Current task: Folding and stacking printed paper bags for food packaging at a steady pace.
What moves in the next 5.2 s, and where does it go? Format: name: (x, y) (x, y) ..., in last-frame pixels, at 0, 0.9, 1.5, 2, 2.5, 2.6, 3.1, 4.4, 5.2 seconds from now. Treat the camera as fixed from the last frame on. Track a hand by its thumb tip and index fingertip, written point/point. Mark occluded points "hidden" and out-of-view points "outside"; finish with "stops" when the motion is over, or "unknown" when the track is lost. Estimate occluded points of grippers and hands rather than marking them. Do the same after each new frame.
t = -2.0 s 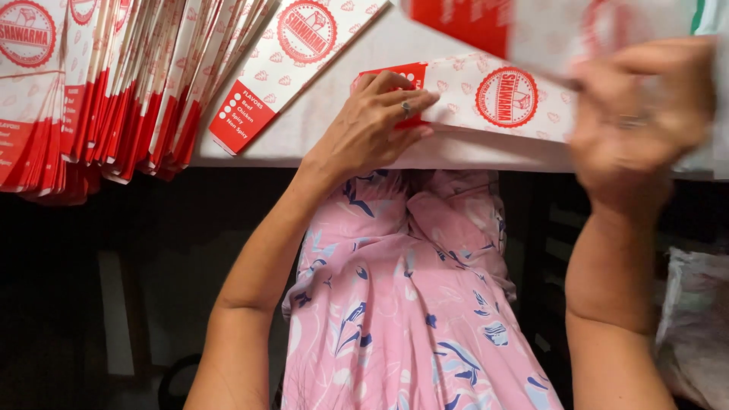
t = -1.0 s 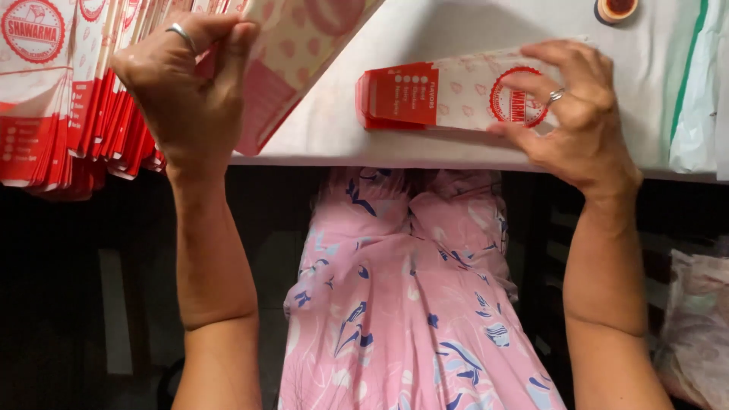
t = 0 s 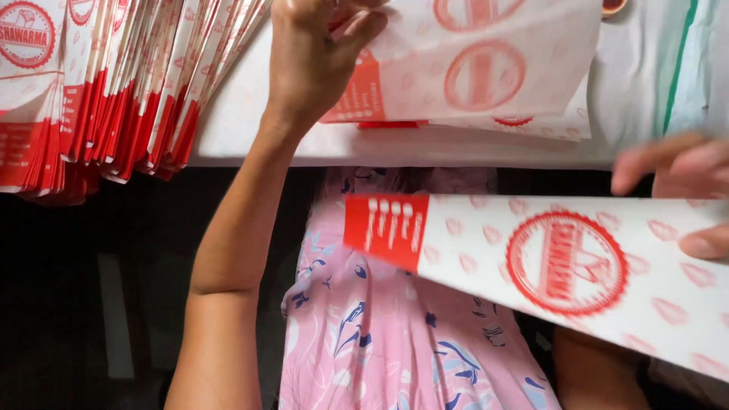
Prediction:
nested bunch of shawarma paper bags: (535, 260) (484, 187) (497, 172) (586, 271) (499, 185) (498, 188) (486, 183) (495, 169) (603, 226)
red and white shawarma paper bag: (461, 63) (471, 82) (471, 82) hidden hidden hidden hidden hidden hidden
red and white shawarma paper bag: hidden hidden hidden (482, 76) (470, 91) (470, 91) (470, 91) hidden hidden
red and white shawarma paper bag: hidden hidden hidden hidden hidden hidden (500, 144) (478, 82) (478, 82)
left hand: (387, 17)/(371, 22) (437, 175)/(433, 170) (442, 145)/(434, 142) (465, 42)/(461, 44) (459, 178)/(446, 176) (450, 178)/(438, 177) (440, 179)/(430, 172) (450, 162)/(444, 158) (455, 43)/(455, 48)
right hand: (679, 240)/(692, 158) (558, 151)/(584, 141) (560, 189)/(591, 153) (692, 242)/(675, 202) (560, 166)/(584, 165) (555, 167)/(573, 157) (544, 185)/(580, 152) (564, 166)/(612, 131) (710, 248)/(698, 232)

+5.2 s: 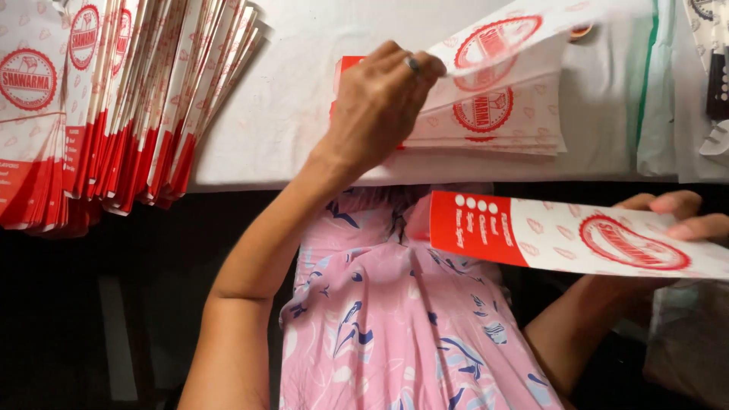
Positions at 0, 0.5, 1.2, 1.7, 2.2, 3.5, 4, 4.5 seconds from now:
nested bunch of shawarma paper bags: (587, 237) (488, 206) (484, 202) (553, 289) (534, 257) (483, 195) (505, 241) (547, 155)
red and white shawarma paper bag: (478, 63) (452, 111) (452, 111) hidden hidden hidden hidden hidden
red and white shawarma paper bag: hidden hidden (490, 160) (470, 154) (466, 101) (461, 115) hidden hidden
red and white shawarma paper bag: hidden hidden hidden hidden hidden hidden (503, 138) (459, 96)
left hand: (434, 72)/(434, 76) (433, 115)/(434, 124) (445, 196)/(430, 189) (432, 130)/(423, 125) (450, 124)/(419, 125) (455, 208)/(435, 199) (447, 116)/(449, 110) (435, 116)/(438, 93)
right hand: (687, 256)/(677, 240) (566, 189)/(570, 179) (547, 194)/(604, 162) (661, 262)/(659, 253) (640, 243)/(612, 223) (551, 212)/(632, 184) (547, 298)/(533, 280) (685, 110)/(633, 105)

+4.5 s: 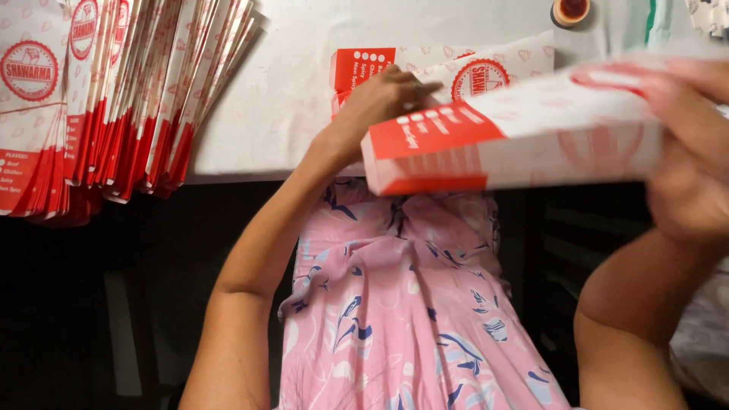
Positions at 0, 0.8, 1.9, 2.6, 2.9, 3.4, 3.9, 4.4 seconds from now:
stack of red and white shawarma bags: (453, 80) (450, 102) (450, 104) (446, 108) (456, 111) (470, 21) (476, 52) (428, 77)
left hand: (429, 105)/(433, 83) (393, 126)/(424, 36) (413, 116)/(408, 70) (383, 121)/(373, 95) (377, 109)/(362, 80) (452, 69)/outside (426, 98)/(401, 24) (410, 83)/(400, 43)
right hand: (669, 86)/(619, 83) (493, 150)/(447, 50) (477, 107)/(495, 49) (473, 104)/(465, 61) (487, 105)/(484, 84) (445, 76)/(493, 34) (420, 103)/(453, 60) (413, 131)/(442, 60)

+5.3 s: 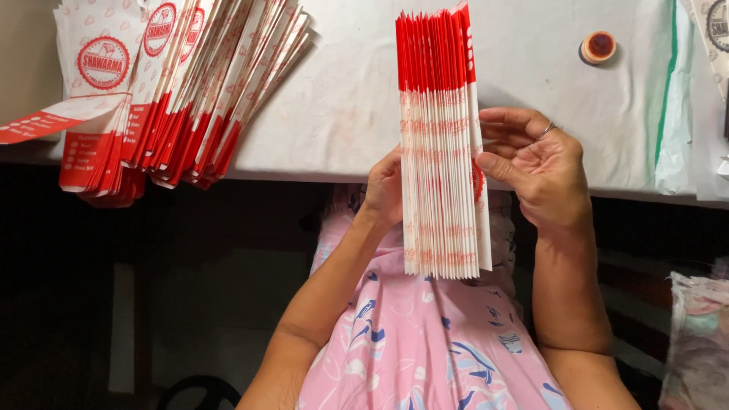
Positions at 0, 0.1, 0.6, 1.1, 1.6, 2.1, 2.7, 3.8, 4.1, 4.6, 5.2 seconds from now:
stack of red and white shawarma bags: (442, 142) (444, 143) (445, 148) (444, 149) (445, 148) (450, 149) stops
left hand: (412, 149)/(439, 145) (414, 149)/(439, 142) (416, 154)/(440, 136) (416, 155)/(439, 140) (416, 156)/(428, 130) (415, 157)/(430, 124) (414, 158)/(429, 123) (413, 161)/(427, 130) stops
right hand: (476, 159)/(484, 116) (475, 161)/(485, 117) (479, 156)/(493, 111) (473, 169)/(481, 136) (482, 166)/(488, 137) (470, 168)/(477, 143) (469, 170)/(476, 147) (467, 173)/(471, 151) (467, 172)/(471, 152) (463, 173)/(468, 154) (455, 180)/(465, 158)

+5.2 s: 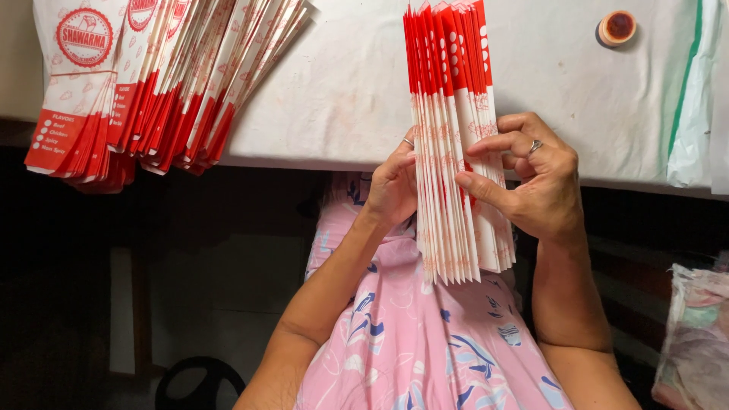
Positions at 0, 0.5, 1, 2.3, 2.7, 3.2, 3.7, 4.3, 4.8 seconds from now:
stack of red and white shawarma bags: (457, 143) (456, 144) (457, 145) (461, 146) (462, 146) (461, 146) (461, 147) (451, 139) (460, 98)
left hand: (416, 152)/(432, 121) (417, 152)/(433, 122) (417, 153)/(434, 123) (422, 156)/(437, 126) (423, 155)/(438, 127) (423, 157)/(438, 125) (425, 156)/(440, 124) (429, 154)/(429, 122) (467, 166)/(463, 149)
right hand: (461, 172)/(472, 149) (463, 175)/(470, 151) (470, 172)/(477, 147) (471, 167)/(475, 148) (465, 178)/(476, 147) (467, 174)/(475, 152) (475, 168)/(473, 148) (465, 180)/(508, 95) (509, 116)/(493, 64)

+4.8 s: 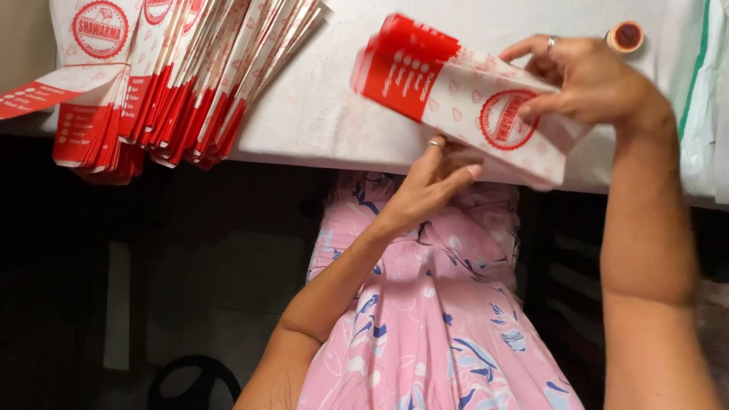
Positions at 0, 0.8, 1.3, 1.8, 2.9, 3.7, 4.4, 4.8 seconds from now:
stack of red and white shawarma bags: (469, 100) (484, 102) stops
second nested bunch of shawarma paper bags: hidden hidden hidden hidden hidden (421, 109) (460, 181) (416, 157)
left hand: (474, 168)/(469, 151) (414, 121)/(461, 44) (477, 118)/(486, 57) (470, 122)/(474, 66) (193, 62)/(162, 59) (367, 182)/(354, 95) (399, 222)/(419, 145) (348, 202)/(354, 131)
right hand: (516, 121)/(502, 69) (525, 150)/(503, 58) (475, 125)/(494, 53) (529, 123)/(554, 69) (594, 120)/(611, 69) (635, 111)/(601, 86) (553, 151)/(559, 134) (583, 121)/(596, 124)

